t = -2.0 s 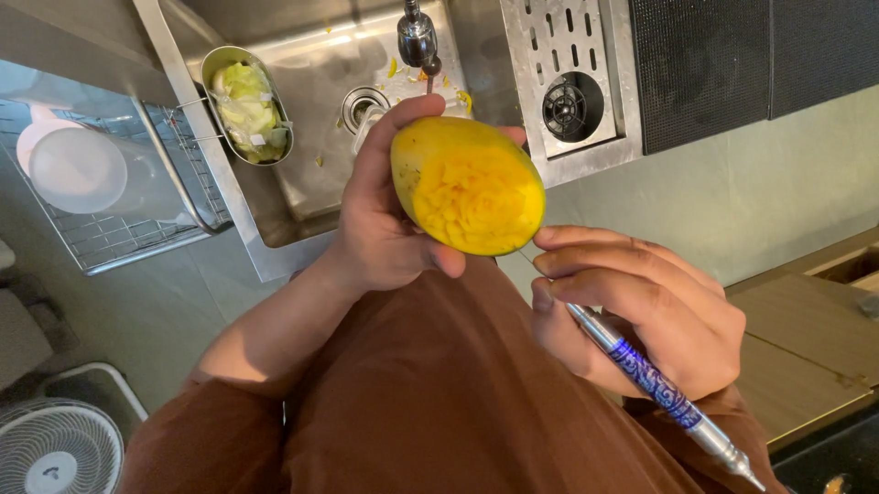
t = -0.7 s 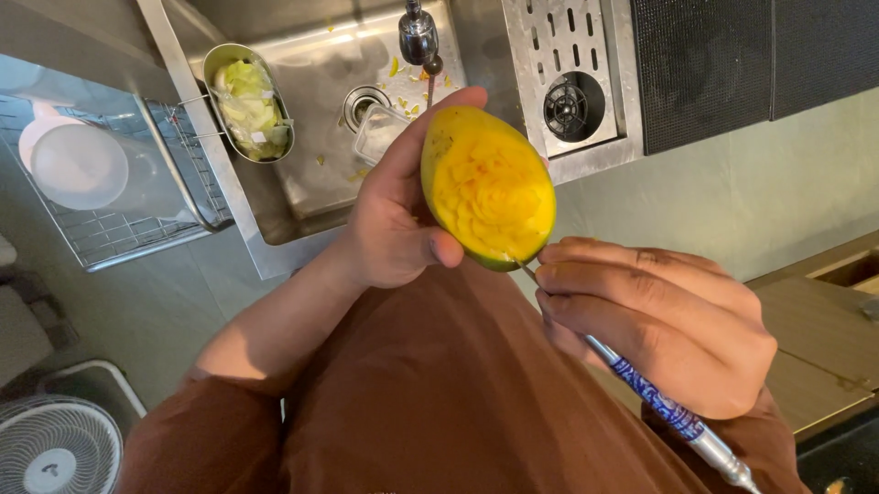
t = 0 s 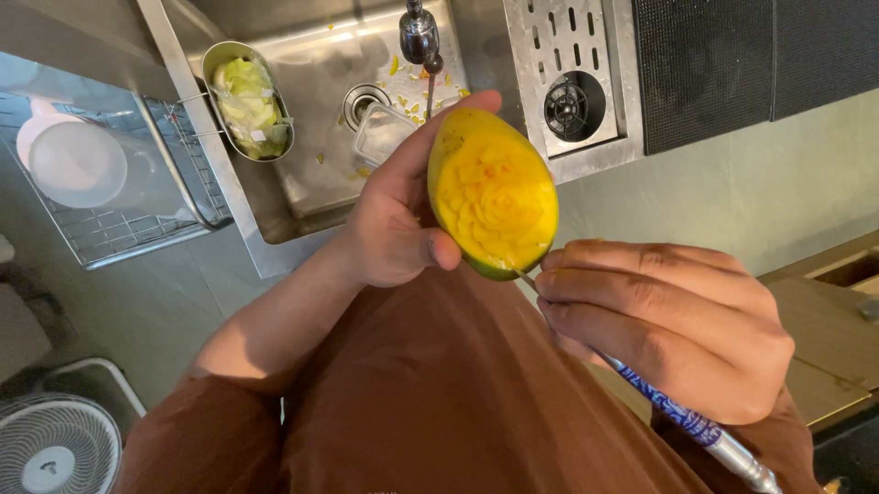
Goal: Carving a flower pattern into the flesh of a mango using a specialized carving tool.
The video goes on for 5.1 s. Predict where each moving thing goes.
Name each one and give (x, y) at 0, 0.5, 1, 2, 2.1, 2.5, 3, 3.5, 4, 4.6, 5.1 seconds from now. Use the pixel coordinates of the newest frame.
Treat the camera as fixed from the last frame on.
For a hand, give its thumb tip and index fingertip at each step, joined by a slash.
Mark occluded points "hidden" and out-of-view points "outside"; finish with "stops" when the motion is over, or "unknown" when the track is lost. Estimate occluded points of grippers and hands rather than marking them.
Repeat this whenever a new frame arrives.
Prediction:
carved yellow mango: (493, 193) (489, 192) (480, 190) (492, 195) (492, 197) (495, 198) (496, 199) (493, 196) (491, 195) (488, 181) (481, 157)
metal carving knife with iridescent handle: (654, 397) (654, 389) (660, 382) (658, 399) (656, 402) (659, 406) (657, 410) (656, 408) (650, 394) (641, 360) (683, 320)
left hand: (440, 265)/(478, 110) (440, 265)/(476, 108) (446, 279)/(461, 93) (442, 269)/(470, 111) (443, 268)/(474, 112) (440, 268)/(481, 113) (442, 267)/(482, 113) (438, 269)/(475, 112) (443, 275)/(471, 106) (447, 256)/(462, 97) (446, 218)/(448, 80)
right hand: (538, 331)/(568, 298) (529, 312)/(561, 301) (546, 294)/(573, 293) (538, 321)/(575, 309) (533, 332)/(574, 308) (548, 336)/(576, 308) (556, 346)/(575, 308) (534, 325)/(570, 306) (545, 296)/(572, 304) (545, 281)/(573, 280) (567, 249)/(598, 248)

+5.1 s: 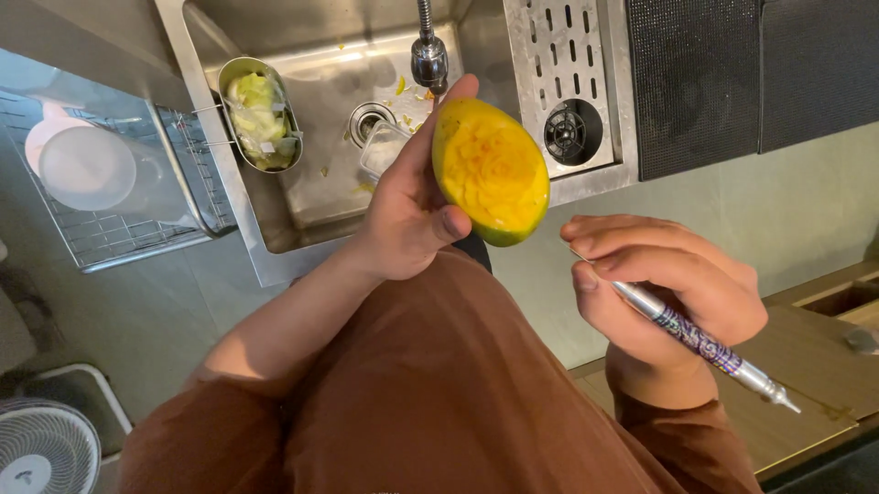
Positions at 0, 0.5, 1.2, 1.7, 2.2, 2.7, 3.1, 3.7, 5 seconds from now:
carved yellow mango: (490, 172) (498, 179) (498, 185) (497, 189) (497, 191) (499, 191) (501, 192) (495, 195) (481, 196)
metal carving knife with iridescent handle: (683, 329) (661, 325) (661, 324) (666, 328) (667, 332) (670, 331) (678, 332) (686, 330) (671, 338)
left hand: (456, 228)/(461, 99) (457, 238)/(475, 91) (454, 239)/(479, 109) (457, 247)/(477, 110) (458, 253)/(477, 112) (464, 257)/(475, 112) (466, 255)/(474, 113) (472, 274)/(470, 121) (476, 280)/(445, 135)
right hand: (572, 261)/(602, 260) (553, 247)/(581, 249) (549, 245)/(576, 246) (552, 251)/(576, 253) (552, 251)/(572, 250) (553, 247)/(574, 249) (561, 249)/(582, 251) (566, 245)/(591, 239) (564, 246)/(584, 239)

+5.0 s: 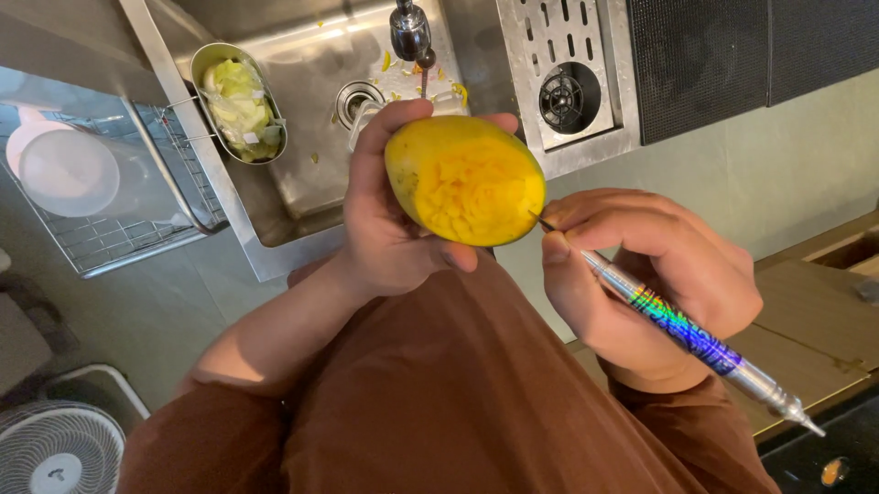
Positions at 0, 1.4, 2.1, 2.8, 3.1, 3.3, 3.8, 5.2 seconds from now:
metal carving knife with iridescent handle: (676, 324) (692, 344) (686, 332) (685, 329) (688, 331) (691, 334) (692, 321) (680, 318)
left hand: (466, 271)/(423, 115) (453, 263)/(450, 91) (468, 278)/(434, 98) (461, 262)/(437, 93) (459, 259)/(440, 88) (460, 258)/(443, 89) (465, 261)/(437, 84) (469, 274)/(420, 102)
right hand: (558, 229)/(578, 221) (555, 252)/(579, 250) (559, 242)/(583, 234) (560, 234)/(586, 236) (561, 242)/(587, 241) (563, 239)/(589, 242) (561, 232)/(588, 235) (571, 234)/(596, 232)

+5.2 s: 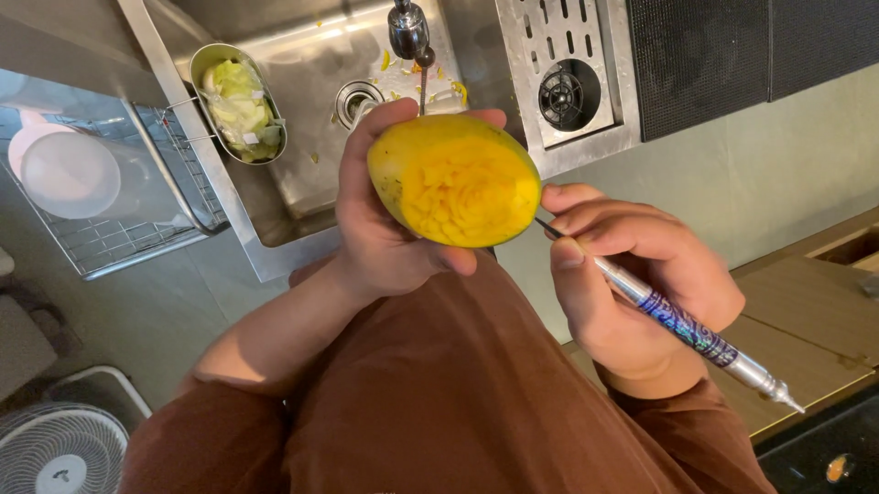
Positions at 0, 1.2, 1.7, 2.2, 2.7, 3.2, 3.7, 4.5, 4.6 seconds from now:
carved yellow mango: (455, 180) (469, 168) (463, 169) (460, 171) (463, 159) (462, 148) (466, 150) stops
metal carving knife with iridescent handle: (673, 317) (679, 327) (678, 315) (675, 314) (672, 311) (668, 326) (633, 315) (619, 320) (626, 321)
left hand: (462, 274)/(412, 101) (453, 245)/(436, 77) (458, 251)/(427, 79) (457, 256)/(422, 82) (451, 242)/(426, 68) (426, 202)/(428, 78) (426, 209)/(433, 79) (426, 205)/(437, 81) (424, 206)/(438, 84)
right hand: (564, 233)/(589, 231) (562, 243)/(585, 244) (572, 237)/(601, 241) (577, 238)/(602, 236) (566, 231)/(593, 233) (574, 242)/(606, 243) (540, 238)/(566, 239) (529, 232)/(556, 240) (530, 234)/(557, 238)

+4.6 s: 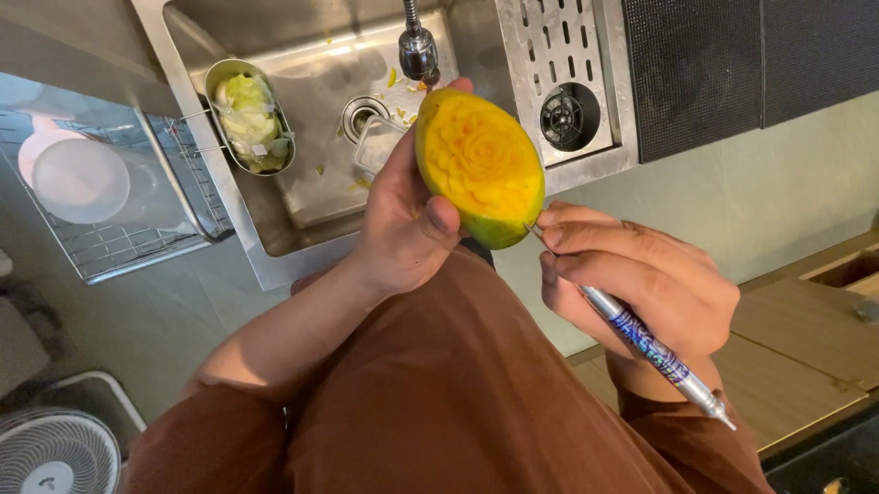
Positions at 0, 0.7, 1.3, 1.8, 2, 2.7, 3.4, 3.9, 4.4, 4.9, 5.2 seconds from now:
carved yellow mango: (479, 167) (479, 170) (486, 176) (487, 175) (486, 175) (484, 173) (491, 180) (499, 188) (492, 181) stops
metal carving knife with iridescent handle: (633, 329) (603, 344) (584, 339) (584, 329) (583, 325) (593, 326) (606, 328) (622, 338) (641, 347) (654, 322) (664, 305)
left hand: (440, 215)/(453, 100) (463, 234)/(441, 105) (467, 238)/(452, 110) (467, 235)/(453, 108) (468, 239)/(453, 109) (458, 232)/(447, 105) (455, 231)/(466, 111) (460, 242)/(477, 117) (462, 241)/(457, 101) (468, 250)/(447, 103) (470, 253)/(445, 104)
right hand: (541, 245)/(568, 249) (532, 263)/(558, 273) (518, 251)/(538, 269) (516, 250)/(538, 261) (513, 244)/(533, 252) (515, 253)/(541, 257) (518, 255)/(547, 257) (527, 266)/(556, 264) (542, 294)/(577, 294) (555, 269)/(584, 269) (562, 259)/(591, 261)

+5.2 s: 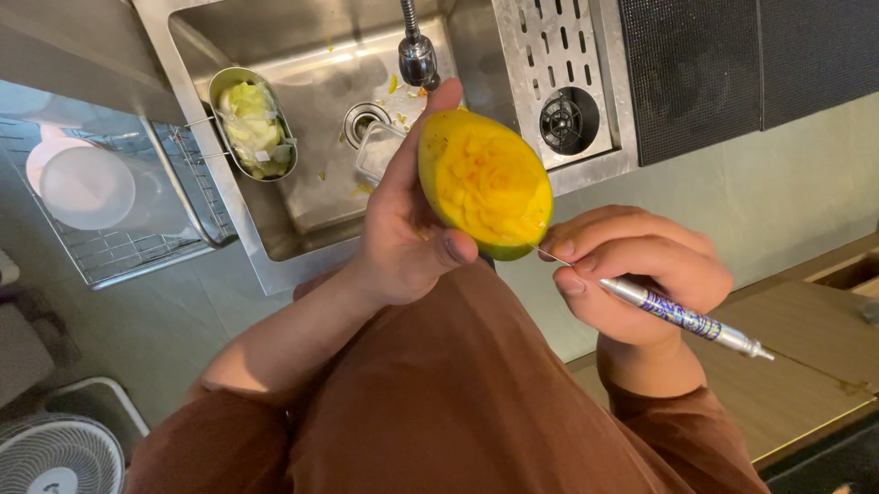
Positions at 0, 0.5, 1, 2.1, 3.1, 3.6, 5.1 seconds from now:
carved yellow mango: (485, 184) (490, 184) (473, 175) (479, 184) (476, 166) (479, 169) (456, 151)
metal carving knife with iridescent handle: (659, 306) (668, 256) (649, 258) (632, 310) (634, 293) (615, 287) (642, 228)
left hand: (464, 255)/(440, 107) (463, 251)/(452, 111) (459, 245)/(424, 101) (465, 248)/(430, 82) (468, 230)/(421, 82) (467, 235)/(426, 84) (435, 197)/(428, 110)
right hand: (556, 260)/(586, 262) (567, 258)/(591, 246) (565, 251)/(588, 241) (531, 272)/(559, 270) (547, 260)/(581, 253) (526, 238)/(553, 240) (578, 204)/(585, 200)

